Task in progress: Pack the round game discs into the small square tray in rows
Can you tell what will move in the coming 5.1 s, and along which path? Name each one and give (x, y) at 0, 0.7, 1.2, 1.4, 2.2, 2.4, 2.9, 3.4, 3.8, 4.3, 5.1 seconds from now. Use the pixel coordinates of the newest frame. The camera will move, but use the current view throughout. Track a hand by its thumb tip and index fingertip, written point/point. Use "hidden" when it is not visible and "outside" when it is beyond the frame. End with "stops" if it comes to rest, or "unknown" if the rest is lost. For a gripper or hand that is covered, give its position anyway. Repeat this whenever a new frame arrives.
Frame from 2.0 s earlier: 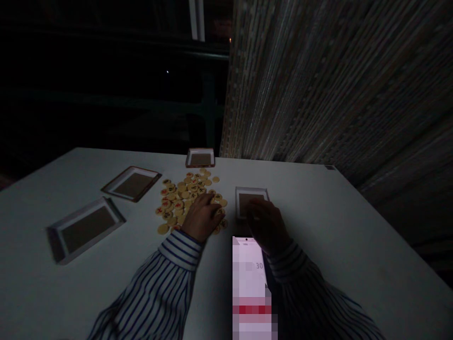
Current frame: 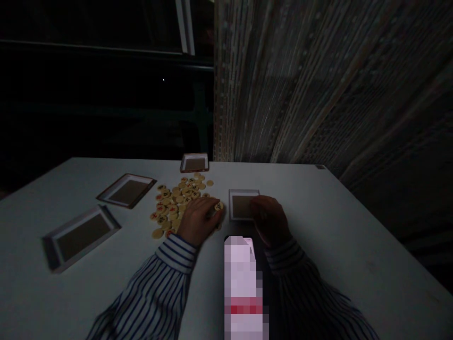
round wooden game disc: (219, 206) (239, 200) (243, 203) (246, 205) (247, 206) (246, 205) (247, 205) (246, 204) (246, 205) (248, 205) (254, 209)
round wooden game disc: (263, 215) (274, 209) (272, 209) (267, 211) hidden hidden hidden hidden (260, 215) (261, 213) (262, 209)
left hand: (220, 210)/(220, 202) (240, 205)/(241, 196) (243, 209)/(245, 200) (246, 210)/(247, 205) (244, 209)/(246, 208) (243, 207)/(244, 205) (245, 207)/(246, 203) (244, 206)/(244, 204) (245, 207)/(245, 206) (235, 204)/(236, 202) (230, 209)/(233, 205)
right hand: (253, 205)/(250, 203) (267, 200)/(261, 197) (261, 201)/(256, 199) (252, 206)/(250, 203) (252, 209)/(249, 206) (253, 209)/(249, 206) (253, 209)/(250, 206) (251, 210)/(244, 206) (248, 212)/(242, 207) (250, 209)/(248, 210) (257, 214)/(253, 206)

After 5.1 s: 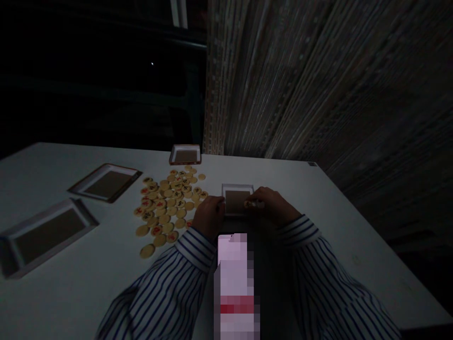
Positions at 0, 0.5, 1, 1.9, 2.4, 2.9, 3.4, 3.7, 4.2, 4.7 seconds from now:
right hand: (250, 209)/(247, 201) (249, 212)/(245, 209) (246, 211)/(245, 209) (249, 210)/(247, 211) (249, 212)/(246, 213) (250, 212)/(246, 213) (248, 212)/(244, 210) (257, 207)/(251, 206) (259, 210)/(254, 211) (258, 211)/(255, 210)

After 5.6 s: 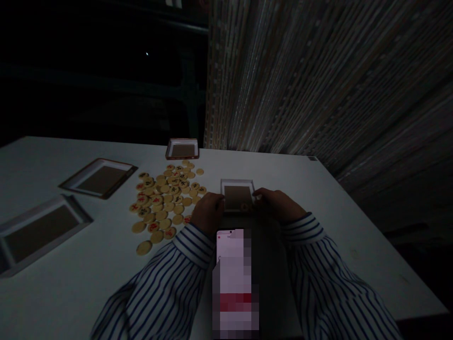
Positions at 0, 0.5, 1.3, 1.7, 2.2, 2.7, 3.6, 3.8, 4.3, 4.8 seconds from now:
left hand: (221, 202)/(225, 198) (221, 198)/(224, 194) (165, 176)/(166, 171) (144, 149)/(147, 146) (167, 139)/(171, 136) (171, 166)/(177, 160) (177, 170)/(184, 166) (180, 172)/(188, 167) (181, 166)/(187, 160) (194, 163)/(199, 172)
right hand: (259, 202)/(253, 196) (261, 190)/(259, 189) (260, 188)/(259, 186) (260, 180)/(258, 178) (243, 165)/(240, 161) (210, 175)/(209, 170) (203, 191)/(205, 188) (203, 191)/(204, 188) (202, 187)/(203, 183) (200, 175)/(202, 170)

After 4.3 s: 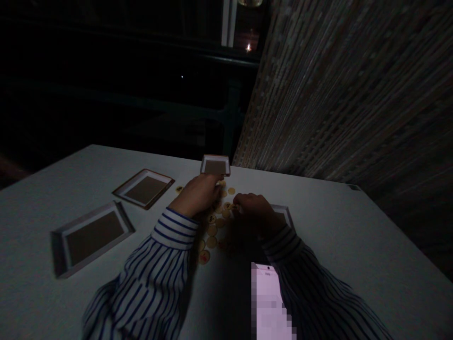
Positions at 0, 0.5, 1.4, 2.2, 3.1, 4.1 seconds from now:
round wooden game disc: hidden (238, 193) (252, 189) (261, 192) (270, 203) (272, 212)
left hand: (220, 186)/(224, 179) (236, 187)/(237, 194) (252, 182)/(252, 185) (259, 189)/(258, 183) (272, 201)/(267, 195) (271, 211)/(268, 204)
right hand: (236, 209)/(236, 204) (239, 198)/(240, 192) (260, 191)/(255, 187) (268, 198)/(261, 189) (271, 212)/(268, 200) (273, 219)/(269, 209)

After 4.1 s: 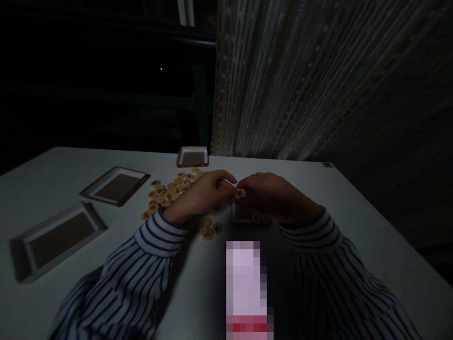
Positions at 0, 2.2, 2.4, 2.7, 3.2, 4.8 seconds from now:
left hand: (238, 191)/(238, 186) (226, 208)/(233, 212) (226, 211)/(236, 212) (227, 212)/(236, 212) (228, 213)/(234, 216) (228, 214)/(231, 220)
right hand: (240, 198)/(239, 190) (250, 216)/(247, 215) (247, 216)/(245, 215) (252, 211)/(249, 214) (250, 213)/(246, 214) (248, 215)/(242, 213)

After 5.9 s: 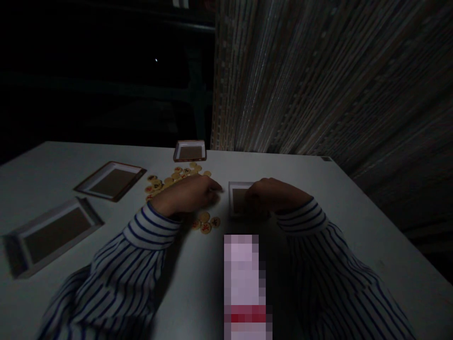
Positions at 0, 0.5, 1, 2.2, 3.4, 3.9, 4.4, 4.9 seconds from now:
round wooden game disc: hidden hidden hidden hidden (223, 175) (228, 178) (232, 178) (233, 177)
left hand: (215, 196)/(223, 195) (191, 171)/(194, 167) unknown
right hand: (254, 200)/(253, 203) (250, 183)/(250, 187) (241, 171)/(239, 173) (242, 178)/(240, 176) (243, 174)/(242, 177) (239, 175)/(237, 177) stops

